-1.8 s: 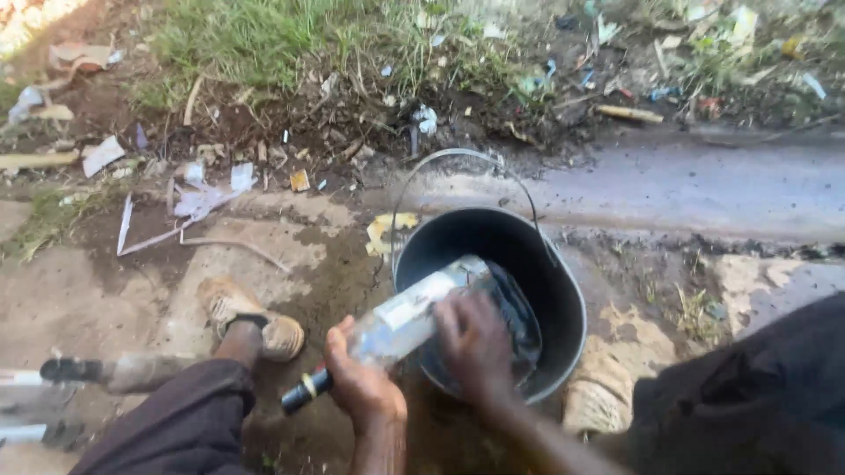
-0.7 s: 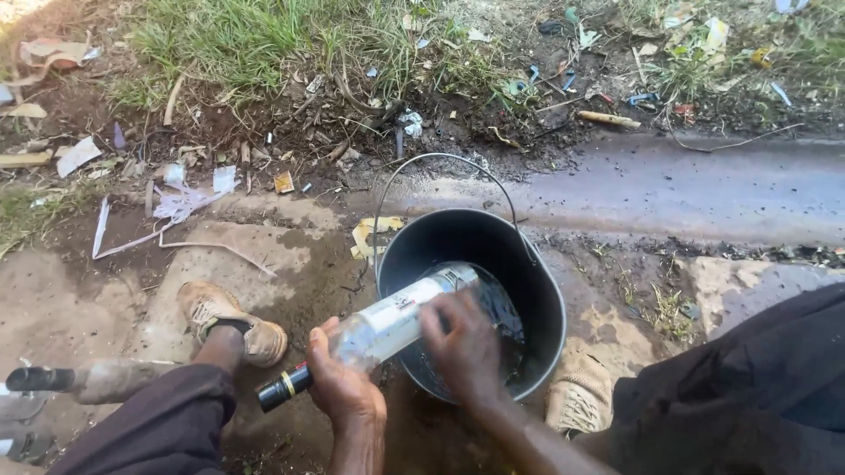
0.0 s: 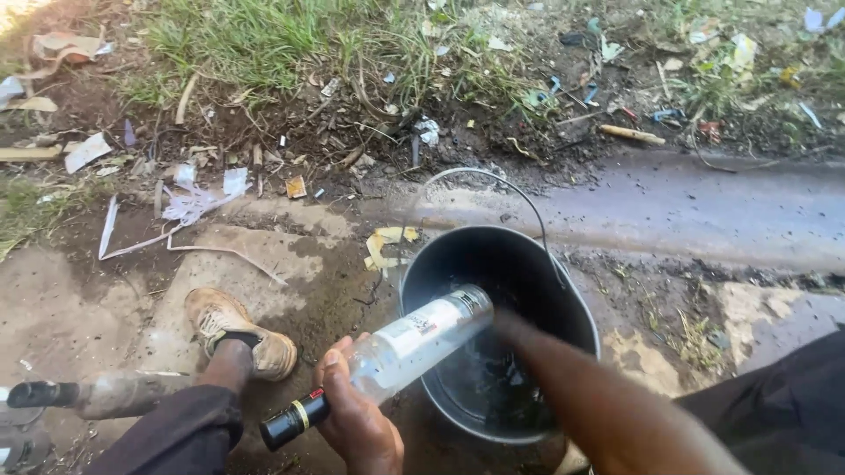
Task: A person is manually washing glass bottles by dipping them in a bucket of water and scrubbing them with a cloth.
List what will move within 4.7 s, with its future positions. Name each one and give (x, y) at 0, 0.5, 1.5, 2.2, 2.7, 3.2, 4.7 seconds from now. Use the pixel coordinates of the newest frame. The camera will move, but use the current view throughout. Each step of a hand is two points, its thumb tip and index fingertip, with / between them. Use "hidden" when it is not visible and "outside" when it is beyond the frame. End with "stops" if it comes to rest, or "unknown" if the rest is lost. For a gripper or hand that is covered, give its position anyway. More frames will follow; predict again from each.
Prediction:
dark washing cloth: hidden (510, 289) hidden hidden hidden (488, 319) hidden
left hand: (331, 359)/(344, 340) (313, 365)/(329, 348) (325, 361)/(341, 346) (343, 363)/(359, 348) (326, 362)/(341, 347) (328, 360)/(341, 347) (315, 354)/(335, 340)
right hand: (476, 319)/(480, 316) (507, 287)/(500, 268) (447, 291)/(460, 306) (453, 281)/(461, 300) (455, 310)/(459, 318) (466, 313)/(471, 311) (467, 358)/(463, 341)

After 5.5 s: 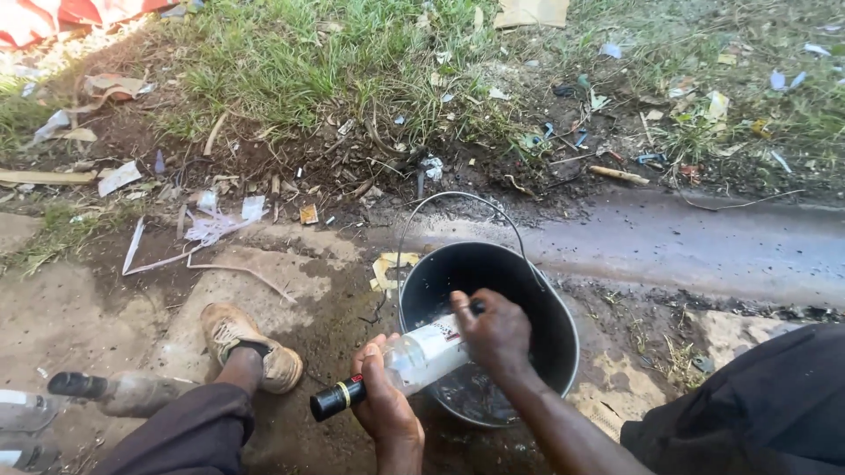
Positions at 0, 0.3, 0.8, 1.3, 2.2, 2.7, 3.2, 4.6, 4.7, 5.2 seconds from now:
clear glass bottle with black cap and white label: (420, 358) (417, 360) (405, 353) (406, 352) (370, 336) (369, 330) (377, 333) (397, 327) stops
dark washing cloth: (475, 309) (462, 319) (430, 352) (488, 307) (461, 336) (461, 355) (464, 351) (455, 372) (468, 366) (467, 362)
left hand: (372, 350)/(382, 336) (368, 348)/(377, 336) (356, 345)/(366, 337) (352, 351)/(365, 342) (336, 307)/(332, 299) (339, 298)/(332, 291) (347, 301)/(341, 295) (399, 294)/(378, 285) (391, 293)/(372, 285) (385, 291)/(370, 285)
right hand: (441, 300)/(454, 318) (441, 304)/(453, 322) (437, 333)/(437, 339) (464, 302)/(465, 318) (457, 317)/(457, 320) (457, 363)/(454, 346) (450, 348)/(449, 339) (424, 395)/(434, 361) (434, 379)/(439, 360) (432, 367)/(435, 351)

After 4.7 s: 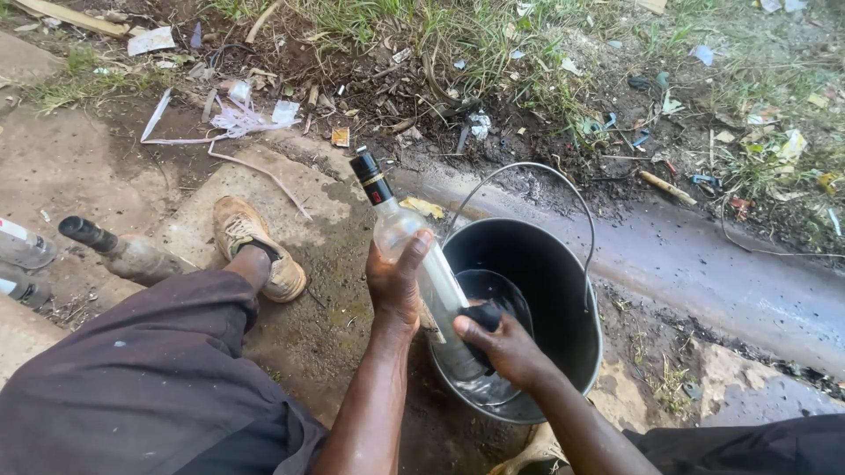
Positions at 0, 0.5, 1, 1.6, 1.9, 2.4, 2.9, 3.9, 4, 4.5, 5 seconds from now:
clear glass bottle with black cap and white label: (419, 265) (421, 263) (407, 263) (408, 264) (407, 264) (412, 266) (411, 260) (410, 254) (409, 257) (412, 256) (402, 256)
dark washing cloth: (481, 322) (482, 318) (486, 313) (486, 313) (488, 314) (482, 304) (506, 306) (462, 264) (487, 271) (525, 295) (507, 328)
left hand: (432, 226)/(410, 215) (427, 223)/(407, 214) (403, 220)/(389, 217) (403, 221)/(391, 217) (402, 222)/(389, 218) (409, 222)/(395, 221) (399, 215)/(390, 215) (414, 219)/(389, 217) (405, 222)/(383, 220) (404, 222)/(385, 210) (383, 216)/(371, 203)
right hand: (446, 325)/(451, 308) (448, 312)/(451, 299) (453, 319)/(455, 297) (456, 319)/(459, 297) (451, 318)/(458, 298) (445, 304)/(460, 299) (481, 307)/(478, 285) (449, 258)/(457, 271) (469, 266)/(473, 275) (500, 273)/(503, 273) (499, 287)/(482, 288)

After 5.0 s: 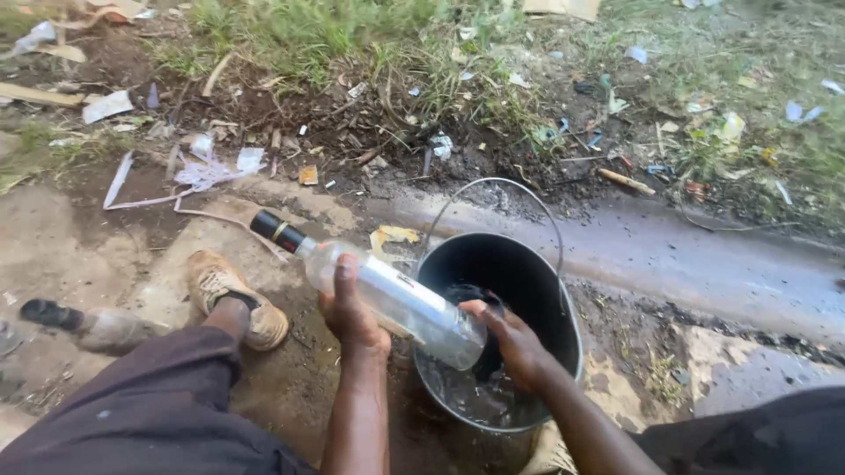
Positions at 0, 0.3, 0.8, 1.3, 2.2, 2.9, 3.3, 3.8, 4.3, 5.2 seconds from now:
dark washing cloth: (490, 346) (482, 368) (475, 363) (473, 354) stops
left hand: (352, 255)/(341, 242) (381, 250)/(359, 240) (382, 257)/(360, 242) (374, 257)/(358, 247) (354, 256)/(342, 249) (356, 259)/(334, 252) (352, 257)/(332, 251) (338, 260)/(326, 263) (343, 260)/(329, 256) (348, 257)/(331, 251)
right hand: (476, 307)/(462, 309) (439, 334)/(447, 320) (442, 344)/(440, 320) (439, 342)/(444, 331) (448, 327)/(440, 323) (454, 313)/(446, 321) (453, 334)/(444, 309) (459, 332)/(452, 306) (471, 308)/(457, 312) (461, 330)/(455, 313)

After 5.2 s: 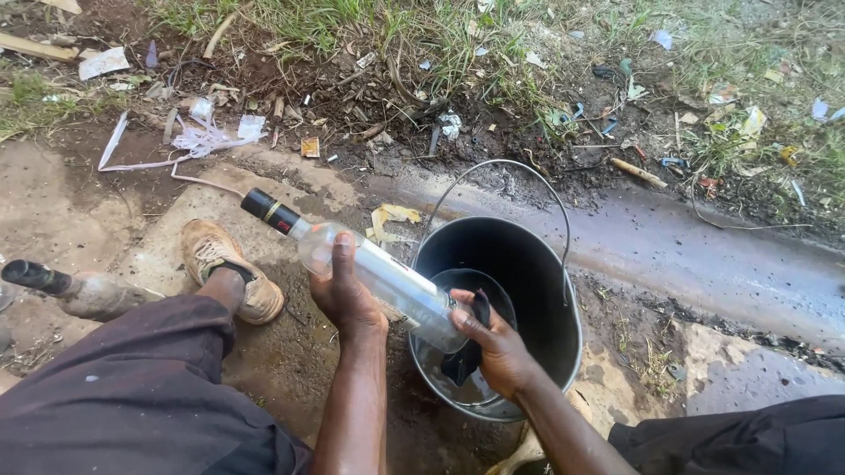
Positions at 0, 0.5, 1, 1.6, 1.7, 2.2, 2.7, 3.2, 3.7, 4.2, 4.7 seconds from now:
clear glass bottle with black cap and white label: (362, 272) (373, 272) (373, 266) (386, 271) (376, 279) (365, 265) (355, 267) (366, 265) (419, 270) (435, 267) (419, 257)
dark washing cloth: (469, 340) (483, 298) (478, 376) (466, 273) (492, 274) (462, 332) (469, 372) (474, 289) (423, 225) (445, 201) (505, 268)
left hand: (345, 237)/(328, 230) (361, 232)/(339, 229) (377, 227)/(341, 222) (383, 244)/(347, 244) (376, 245)/(342, 248) (335, 233)/(316, 242) (327, 235)/(304, 244) (352, 233)/(334, 240) (433, 239)/(401, 229) (446, 245)/(424, 224) (421, 234)/(390, 222)
right hand: (460, 317)/(455, 299) (462, 280)/(463, 286) (466, 337)/(470, 342) (445, 284)/(465, 270) (465, 279)/(496, 259) (456, 341)/(470, 329) (466, 384)/(469, 376) (485, 281)/(473, 274) (388, 243)/(421, 215) (413, 190)/(426, 190) (481, 254)/(498, 268)

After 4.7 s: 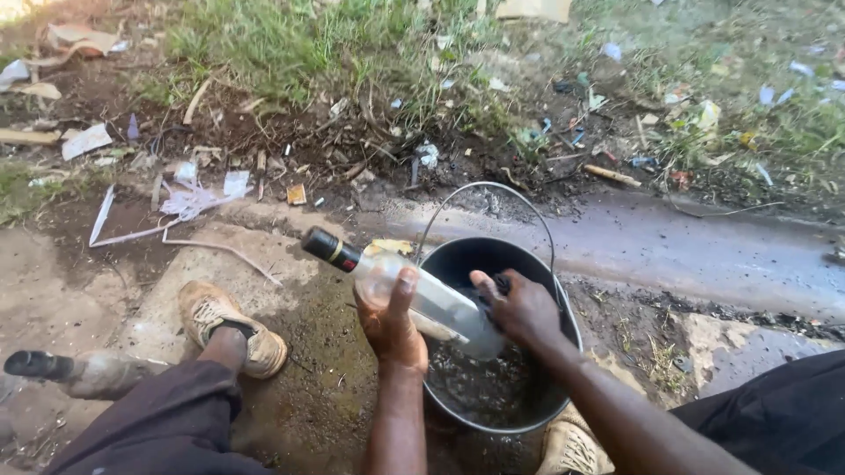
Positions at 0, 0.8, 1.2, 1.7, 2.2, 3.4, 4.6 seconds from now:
clear glass bottle with black cap and white label: (409, 296) (427, 301) (407, 307) (391, 316) (389, 322) (399, 333) (397, 338)
dark washing cloth: (495, 293) (495, 426) (464, 344) (466, 362) (478, 368) (483, 381) (490, 385)
left hand: (408, 274)/(377, 266) (446, 283)/(410, 266) (417, 286)/(385, 271) (376, 294)/(360, 284) (369, 294)/(361, 284) (374, 294)/(373, 285) (367, 292)/(374, 285)
right hand: (470, 283)/(489, 294) (483, 407)/(486, 405) (473, 330)/(471, 334) (467, 340)/(466, 336) (459, 356)/(451, 332) (453, 352)/(459, 355) (464, 349)/(464, 367)

